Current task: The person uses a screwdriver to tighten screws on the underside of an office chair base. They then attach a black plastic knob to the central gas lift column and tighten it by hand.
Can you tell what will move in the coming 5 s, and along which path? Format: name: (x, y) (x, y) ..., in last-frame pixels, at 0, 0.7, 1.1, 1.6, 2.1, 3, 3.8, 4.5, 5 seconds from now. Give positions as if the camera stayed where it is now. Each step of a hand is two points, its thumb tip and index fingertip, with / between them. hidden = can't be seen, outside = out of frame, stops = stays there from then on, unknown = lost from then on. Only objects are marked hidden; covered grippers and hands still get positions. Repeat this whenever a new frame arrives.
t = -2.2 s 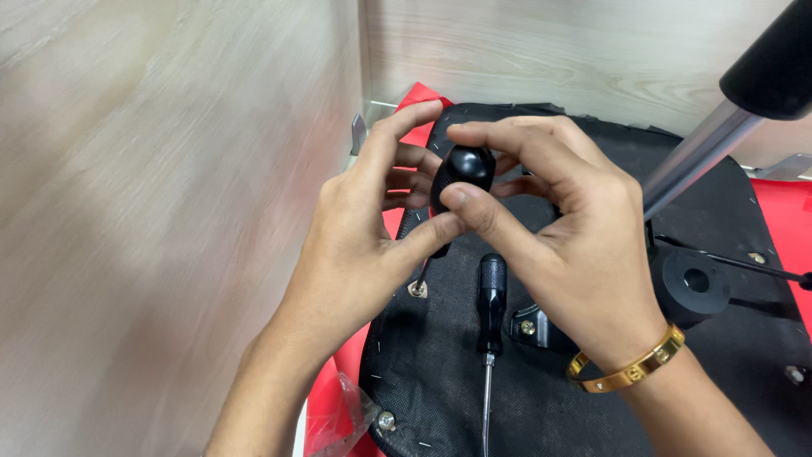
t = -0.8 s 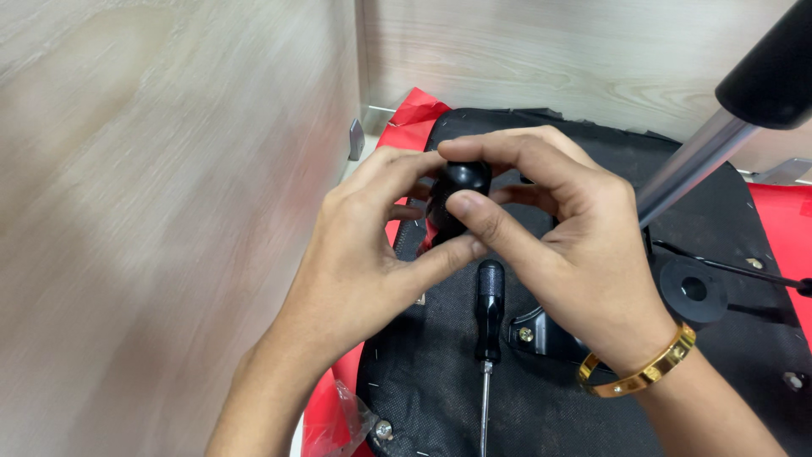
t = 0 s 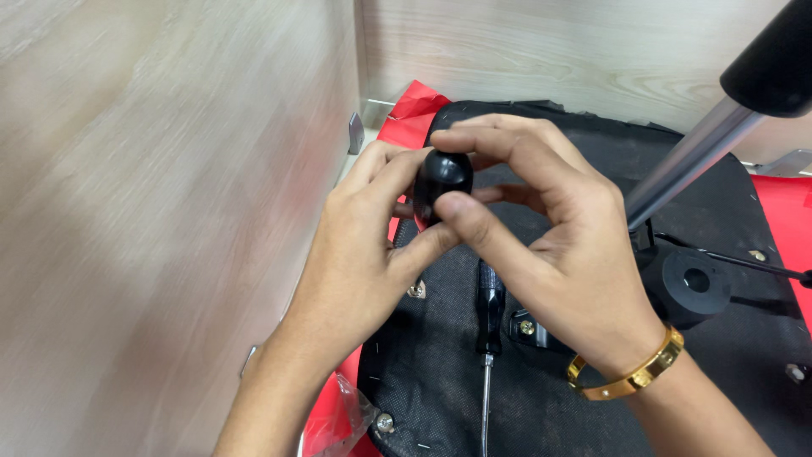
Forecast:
screwdriver with thick black and red handle: (439, 197) (444, 198) (451, 200) (453, 199) (457, 194) (450, 203) (449, 198) (434, 198) (422, 196)
left hand: (464, 227)/(450, 159) (467, 223)/(442, 136) (471, 230)/(446, 153) (476, 227)/(453, 152) (476, 226)/(455, 160) (480, 235)/(460, 186) (480, 225)/(460, 174) (464, 222)/(444, 180) (473, 209)/(458, 199)
right hand: (448, 207)/(444, 142) (464, 196)/(444, 145) (473, 199)/(452, 150) (471, 205)/(458, 144) (472, 196)/(467, 135) (438, 197)/(444, 140) (455, 208)/(442, 138) (441, 220)/(426, 136) (406, 219)/(432, 142)

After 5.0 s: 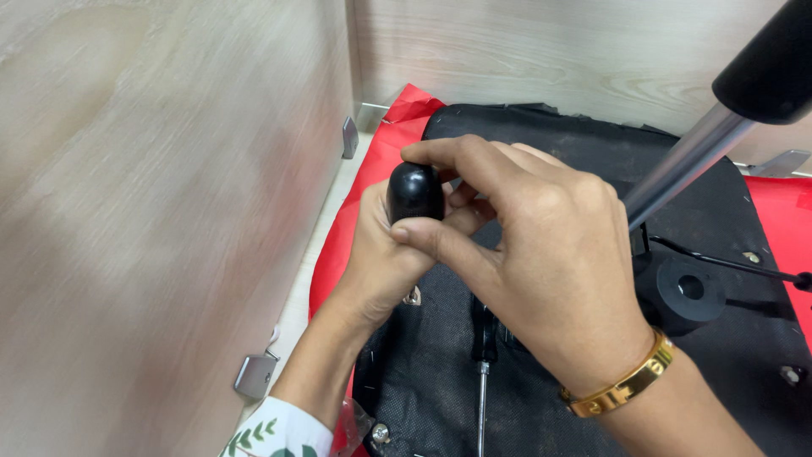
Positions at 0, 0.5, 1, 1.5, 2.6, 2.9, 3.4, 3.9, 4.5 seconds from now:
screwdriver with thick black and red handle: (415, 206) (430, 207) (464, 199) (426, 207) (462, 203) (460, 204) (439, 231) (448, 205) (449, 207)
left hand: (467, 217)/(451, 207) (481, 218)/(453, 189) (518, 201)/(499, 208) (476, 208)/(463, 215) (488, 238)/(477, 239) (494, 216)/(483, 233) (480, 251)/(468, 264) (477, 218)/(467, 242) (481, 224)/(475, 242)
right hand: (398, 230)/(423, 153) (415, 230)/(409, 150) (424, 214)/(471, 164) (392, 228)/(408, 150) (427, 217)/(463, 149) (416, 209)/(469, 157) (433, 264)/(412, 171) (409, 221)/(453, 157) (411, 224)/(451, 156)

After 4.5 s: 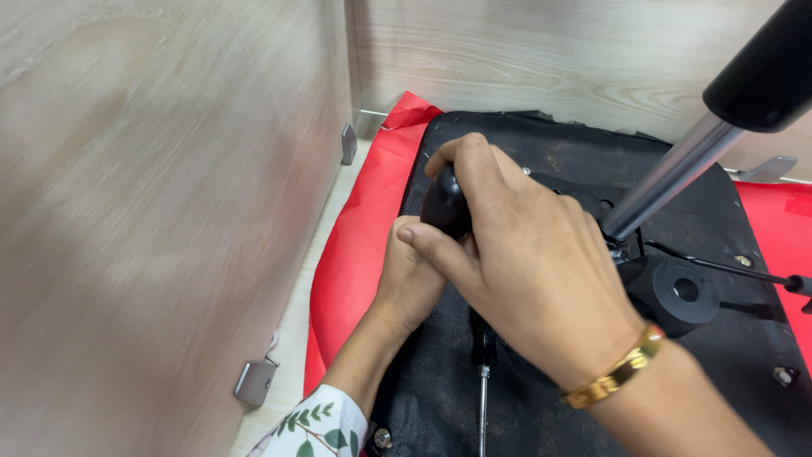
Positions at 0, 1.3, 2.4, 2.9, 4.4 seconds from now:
screwdriver with thick black and red handle: (443, 212) (453, 213) (464, 216) (451, 231) (441, 219)
left hand: (474, 229)/(469, 247) (483, 227)/(474, 240) (489, 242)/(475, 243) (482, 249)/(483, 252) (477, 221)/(463, 229)
right hand: (405, 230)/(445, 162) (409, 210)/(454, 175) (421, 218)/(480, 183) (407, 216)/(483, 215) (397, 210)/(471, 219)

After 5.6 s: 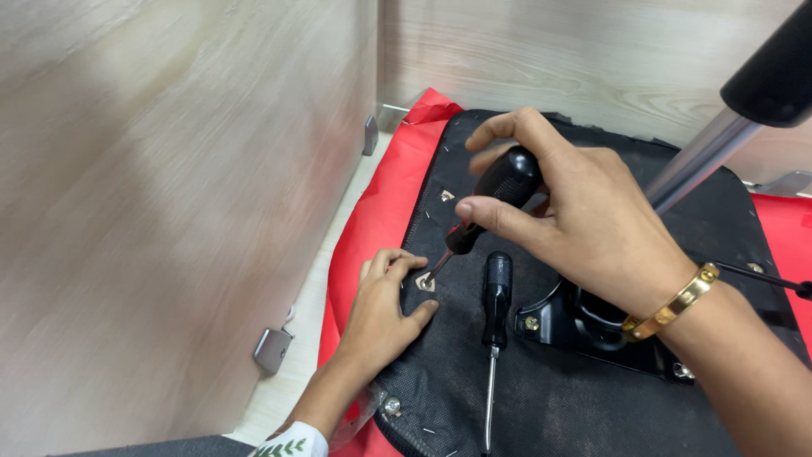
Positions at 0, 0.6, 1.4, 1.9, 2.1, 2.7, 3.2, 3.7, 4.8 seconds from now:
screwdriver with thick black and red handle: (480, 216) (462, 210) (469, 208) (458, 210) (465, 207) (453, 203) (470, 195) stops
left hand: (434, 304)/(421, 258) (439, 300)/(423, 267) (442, 301)/(424, 268) (485, 267)/(452, 217) (509, 217)/(478, 194) (489, 210)/(493, 211) (495, 223)/(485, 220) (506, 213)/(486, 237) (512, 232)/(504, 232)
right hand: (464, 206)/(484, 147) (454, 215)/(475, 160) (460, 205)/(517, 155) (454, 221)/(483, 158) (455, 222)/(484, 159) (439, 231)/(476, 166) (437, 218)/(516, 177) (435, 204)/(537, 193) (444, 195)/(539, 188)

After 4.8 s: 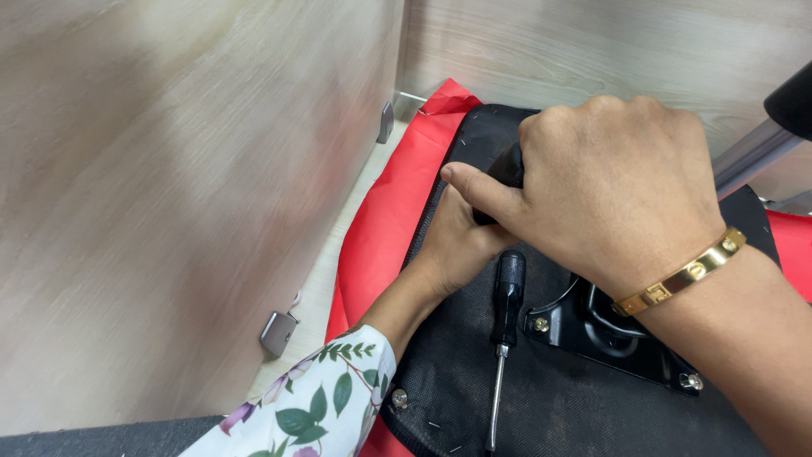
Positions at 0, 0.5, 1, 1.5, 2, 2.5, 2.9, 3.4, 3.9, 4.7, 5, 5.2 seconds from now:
screwdriver with thick black and red handle: (496, 188) (512, 205) (502, 208) (497, 206) (537, 211) (532, 140) (529, 143) (530, 147) (536, 139) (495, 103) (522, 109) (527, 117)
left hand: (532, 226)/(524, 226) (474, 285)/(443, 227) (459, 298)/(434, 260) (458, 296)/(435, 262) (454, 293)/(432, 264) (438, 276)/(434, 272) stops
right hand: (468, 182)/(567, 181) (504, 197)/(534, 157) (497, 198)/(540, 167) (480, 193)/(552, 157) (529, 190)/(581, 166) (524, 129)/(569, 97) (524, 133)/(572, 99) (524, 130)/(576, 104) (532, 122)/(585, 102) (479, 87)/(523, 51) (531, 101)/(552, 51) (533, 115)/(549, 65)

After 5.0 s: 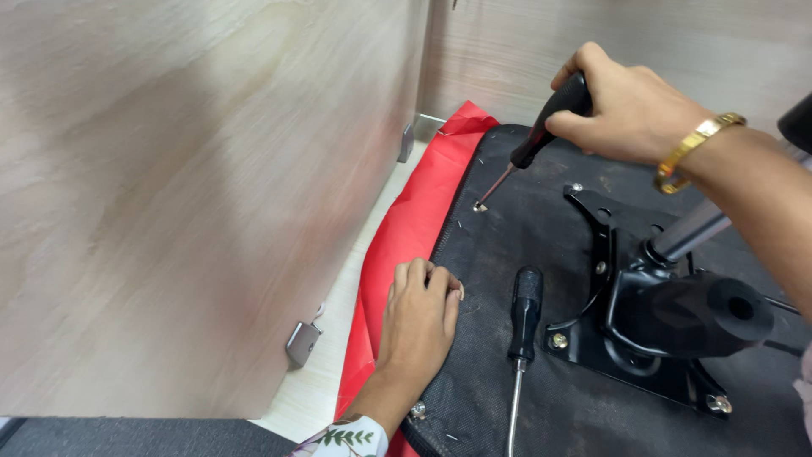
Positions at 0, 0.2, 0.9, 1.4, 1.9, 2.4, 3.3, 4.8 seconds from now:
screwdriver with thick black and red handle: (539, 133) (545, 141) (512, 120) (527, 125) (514, 108) (564, 162) (717, 286) (692, 282)
left hand: (458, 293)/(452, 287) (460, 293)/(455, 286) (522, 154)/(498, 125) (539, 159)/(521, 122) (538, 122)/(509, 96) (596, 180)/(558, 153) (573, 347)/(577, 293) (612, 352)/(599, 274)
right hand: (549, 126)/(569, 79) (550, 140)/(566, 93) (509, 102)/(526, 83) (522, 124)/(540, 67) (563, 270)/(573, 255) (676, 278)/(660, 264) (740, 270)/(791, 241) (774, 261)/(758, 193)

